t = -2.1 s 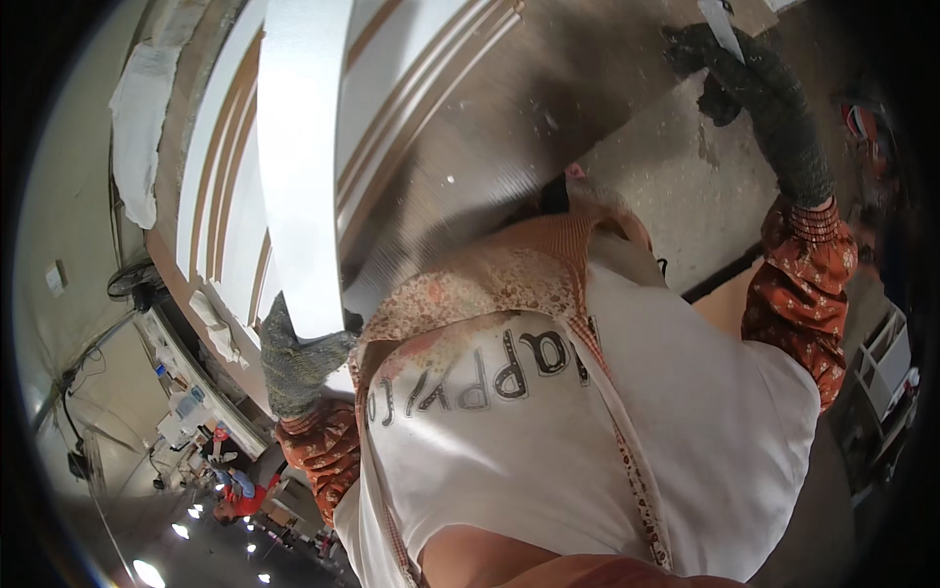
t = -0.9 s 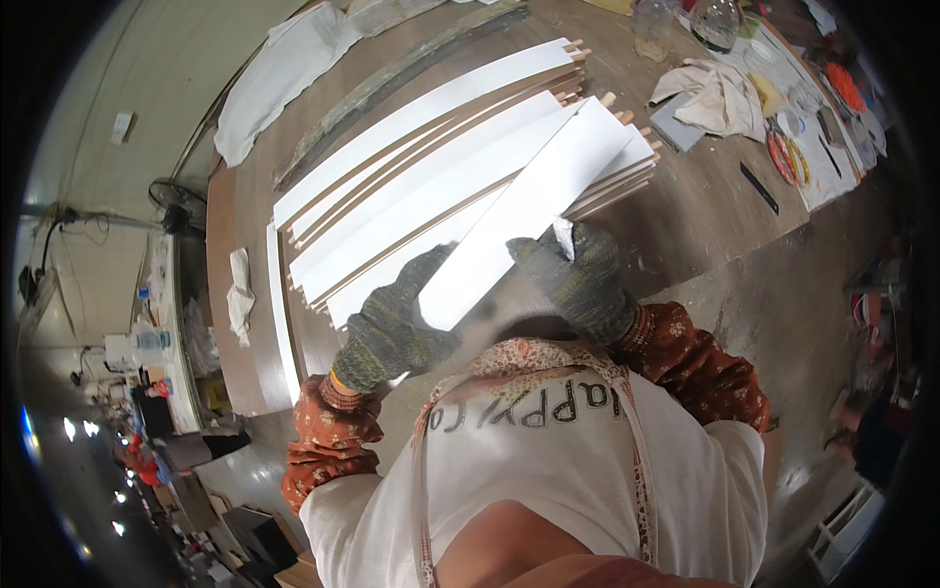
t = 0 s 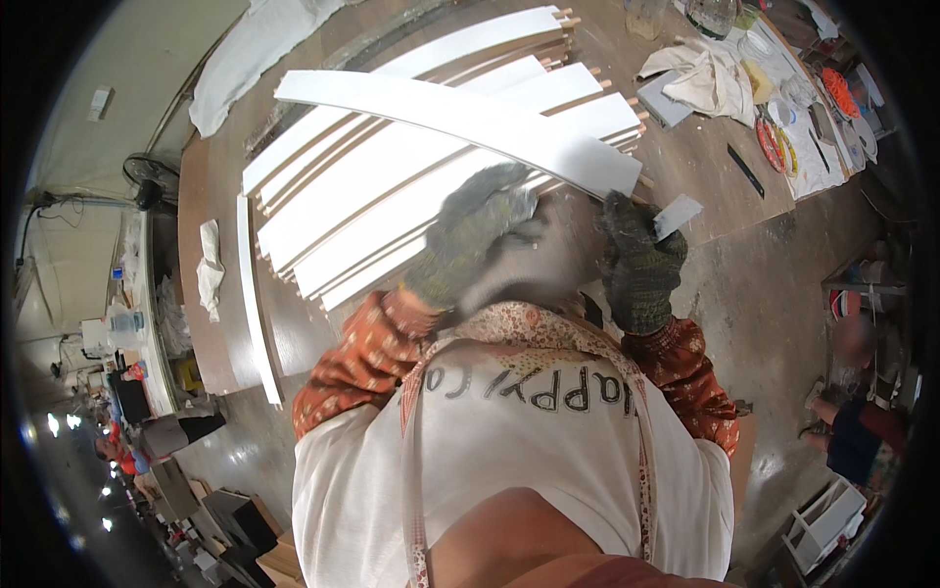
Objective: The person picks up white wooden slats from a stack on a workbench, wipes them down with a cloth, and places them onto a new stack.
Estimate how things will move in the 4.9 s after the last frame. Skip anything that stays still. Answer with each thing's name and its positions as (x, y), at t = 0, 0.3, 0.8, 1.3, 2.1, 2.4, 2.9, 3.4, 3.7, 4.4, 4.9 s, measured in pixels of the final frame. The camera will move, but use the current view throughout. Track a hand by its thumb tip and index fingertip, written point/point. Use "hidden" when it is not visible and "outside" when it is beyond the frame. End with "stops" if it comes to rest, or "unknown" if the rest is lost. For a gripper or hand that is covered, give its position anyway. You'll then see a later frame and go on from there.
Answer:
white wooden slat with dowels: (463, 115) (435, 129) (385, 161) (383, 178) (382, 173) (389, 174) (378, 173) (369, 152) (451, 158) stops
small metal scraper blade: (676, 216) (638, 244) (516, 229) (493, 237) (489, 229) (481, 228) (512, 196) (564, 133) (609, 99) (542, 64) (543, 74)
left hand: (524, 196)/(535, 195) (489, 139)/(513, 132) (426, 204)/(434, 178) (404, 197)/(434, 183) (426, 223)/(410, 187) (450, 233)/(411, 185) (436, 241)/(417, 204) (405, 282)/(362, 242) (412, 337)/(381, 272) (395, 344)/(376, 271) (395, 347)/(375, 272)
right hand: (615, 212)/(616, 212) (602, 254)/(597, 221) (554, 240)/(532, 227) (521, 239)/(509, 225) (517, 242)/(501, 230) (504, 236)/(494, 217) (542, 219)/(525, 188) (585, 162)/(580, 131) (625, 135)/(615, 105) (569, 90)/(564, 67) (577, 95)/(574, 80)

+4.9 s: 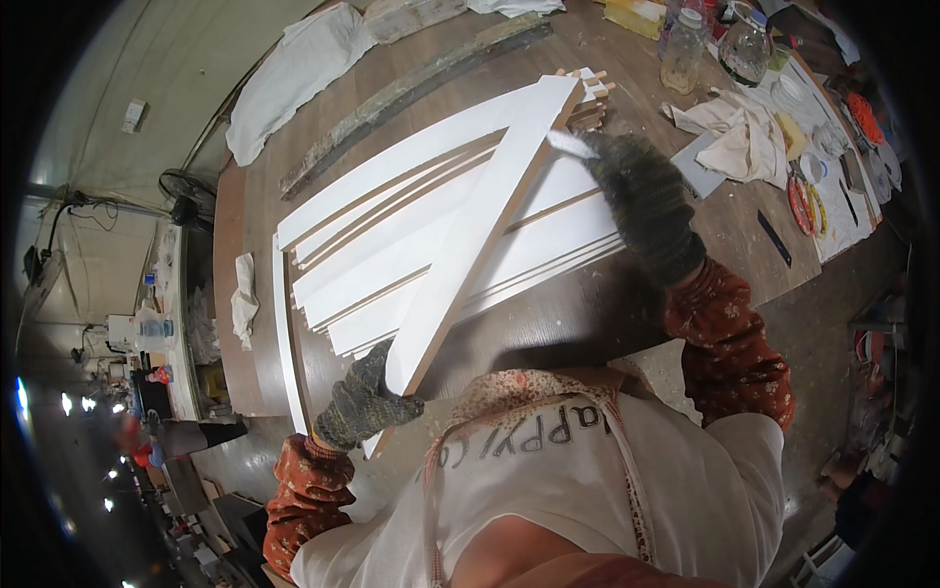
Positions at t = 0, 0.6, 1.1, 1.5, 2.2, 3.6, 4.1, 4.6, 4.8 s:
small metal scraper blade: (570, 146) (557, 156) (558, 110) (550, 123) (576, 105) (815, 181) hidden hidden hidden
cream wiping cloth: (739, 137) (739, 137) (739, 137) (739, 137) (739, 137) (739, 137) (739, 137) (718, 133) (711, 123)
left hand: (417, 410)/(402, 339) (416, 407)/(400, 339) (416, 405)/(418, 358) (417, 411)/(424, 354) (420, 407)/(420, 355) (425, 396)/(406, 346) (435, 403)/(413, 358) (436, 389)/(408, 348) (438, 388)/(408, 348)
right hand: (604, 170)/(602, 152) (590, 177)/(581, 150) (588, 149)/(574, 124) (585, 153)/(569, 127) (604, 143)/(593, 125) (814, 191)/(820, 184) (805, 182)/(821, 178) (736, 117)/(757, 94) (734, 118)/(731, 108)

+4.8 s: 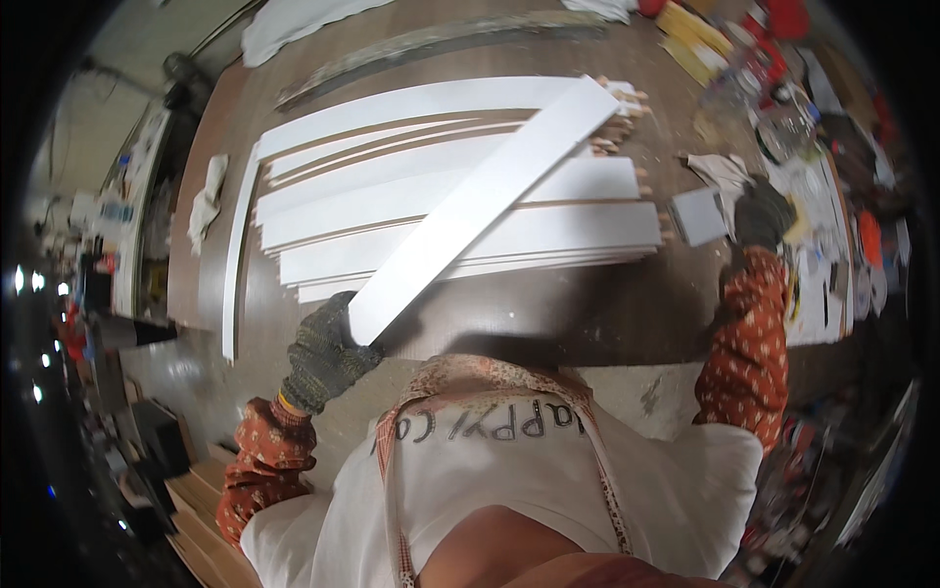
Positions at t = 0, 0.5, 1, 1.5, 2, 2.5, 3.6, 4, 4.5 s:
white wooden slat with dowels: (470, 209) (485, 182) (430, 188) (585, 358) (297, 277) (258, 392) (602, 368) (578, 402) (321, 445)
cream wiping cloth: (727, 184) (405, 261) (675, 31) (709, 246) (709, 246) (709, 246) (709, 246) (709, 246) (726, 152)
left hand: (377, 347)/(358, 298) (378, 349)/(363, 301) (347, 347)/(327, 306) (400, 385)/(411, 334) (379, 461)/(338, 419) (393, 533)/(352, 514) (483, 457)/(484, 407) (494, 493)/(482, 462) (429, 523)/(397, 510)
right hand: (750, 188)/(750, 178) (382, 296)/(359, 272) (754, 45)/(767, 18) (750, 340)/(756, 307) (498, 394)/(488, 362) (448, 458)/(417, 439) (798, 386)/(802, 370) (727, 251)/(746, 198) (804, 165)/(801, 131)

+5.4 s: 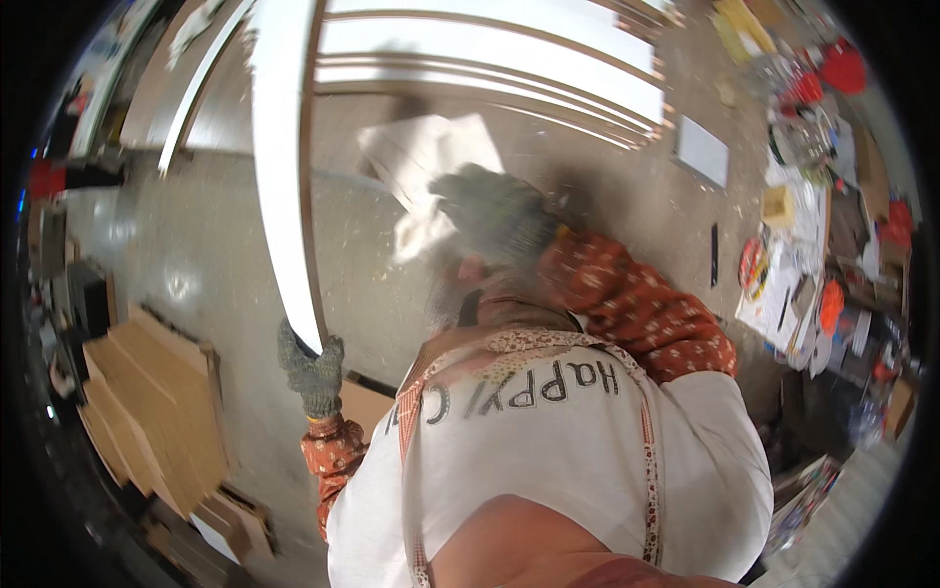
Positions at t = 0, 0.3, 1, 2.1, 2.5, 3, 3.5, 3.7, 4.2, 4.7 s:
white wooden slat with dowels: (286, 162) (512, 199) (588, 186) (585, 218) (593, 226) (590, 224) (589, 224) (589, 225) (589, 225) (530, 208)
small metal scraper blade: hidden hidden hidden (733, 295) (647, 273) (643, 268) (643, 274) (640, 266) (661, 270) (694, 262)
cream wiping cloth: (426, 169) (678, 203) (698, 158) stops
left hand: (328, 340)/(297, 315) (369, 313)/(363, 270) (466, 215)/(503, 145) (576, 239)/(600, 204) (577, 244)/(604, 211) stops
right hand: (451, 222)/(453, 202) (706, 203)/(704, 174) (761, 257)/(769, 259) (729, 321)/(729, 303) (648, 299)/(650, 289) (647, 294)/(644, 287) (649, 295)/(640, 294) (647, 291)/(638, 287) (665, 301)/(662, 290) (689, 287)/(681, 281)

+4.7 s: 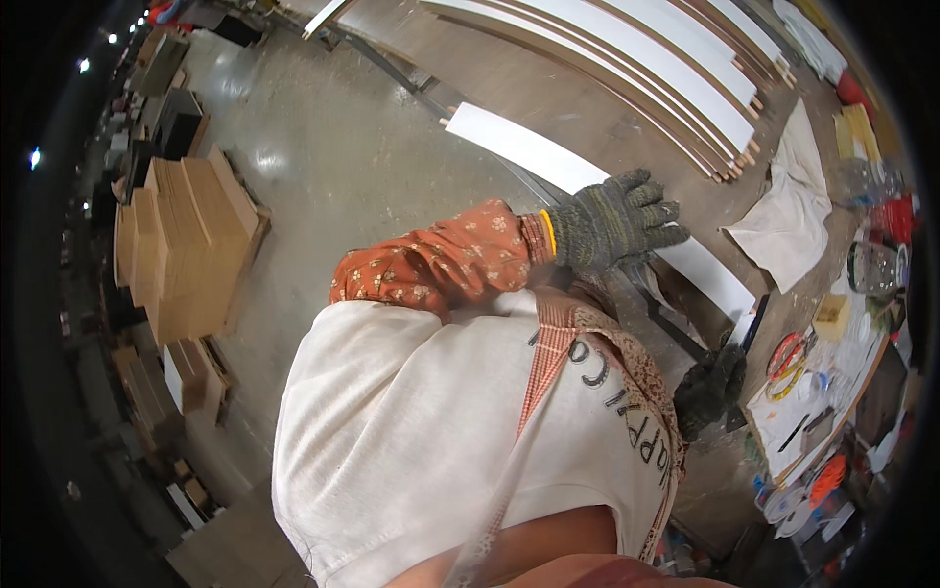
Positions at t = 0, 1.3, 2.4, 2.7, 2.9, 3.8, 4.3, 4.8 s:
white wooden slat with dowels: (617, 198) (564, 172) outside outside outside outside outside outside
small metal scraper blade: (742, 329) (764, 266) (636, 82) (562, 37) (602, 38) (518, 22) (517, 41) (522, 53)
left hand: (645, 251)/(681, 232) (515, 198)/(528, 158) (345, 42)/(363, 32) (334, 0)/outside outside outside outside/(357, 0) outside
right hand: (728, 351)/(722, 343) (736, 277)/(752, 263) (623, 98)/(631, 97) (536, 70)/(557, 49) (571, 75)/(594, 58) (507, 36)/(511, 39) (504, 52)/(508, 61) (508, 64)/(512, 72)

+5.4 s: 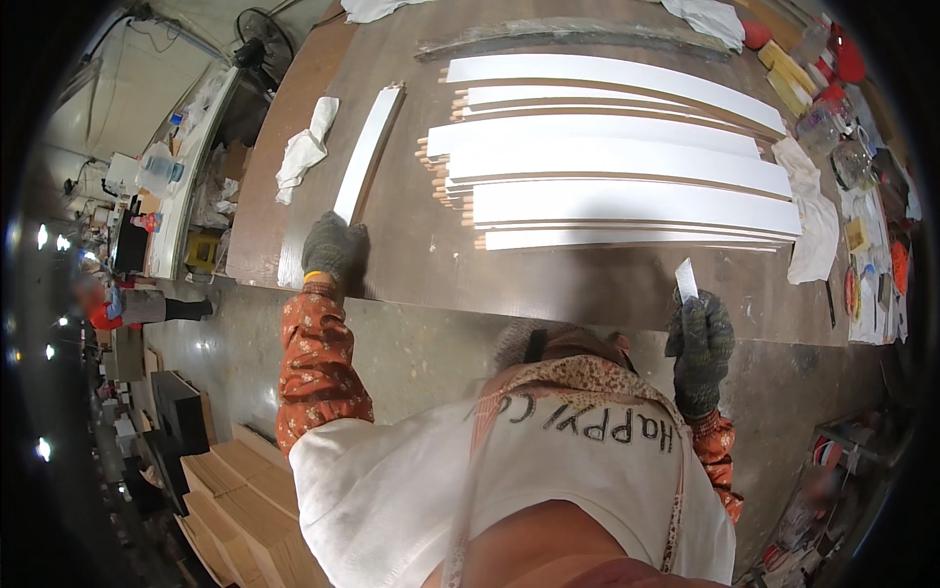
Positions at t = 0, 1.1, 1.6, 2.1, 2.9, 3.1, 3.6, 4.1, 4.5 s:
white wooden slat with dowels: (357, 176) (393, 186) stops
small metal scraper blade: (686, 281) (774, 209) (754, 201) (773, 209) (809, 221) (805, 210) (790, 205) (836, 228) hidden
white wooden slat with dowels: (639, 203) (577, 204) (602, 224) (346, 176) (392, 162) (378, 188) stops
bunch of white wooden slats: (632, 235) (632, 235) (632, 235) (632, 235) (632, 235) (648, 200) (666, 212) (694, 231) (678, 231)
left hand: (359, 228)/(336, 227) (432, 256)/(421, 198) (459, 269)/(464, 206) (344, 243)/(315, 247) (408, 200)/(386, 178) (457, 211)/(450, 192) (488, 232)/(480, 209) (584, 260)/(556, 191) (632, 258)/(617, 197)
right hand: (694, 303)/(682, 302) (780, 235)/(789, 206) (769, 216)/(774, 189) (769, 242)/(770, 217) (799, 241)/(802, 225) (798, 222)/(795, 212) (786, 224)/(791, 202) (822, 241)/(820, 229) (831, 241)/(832, 227)

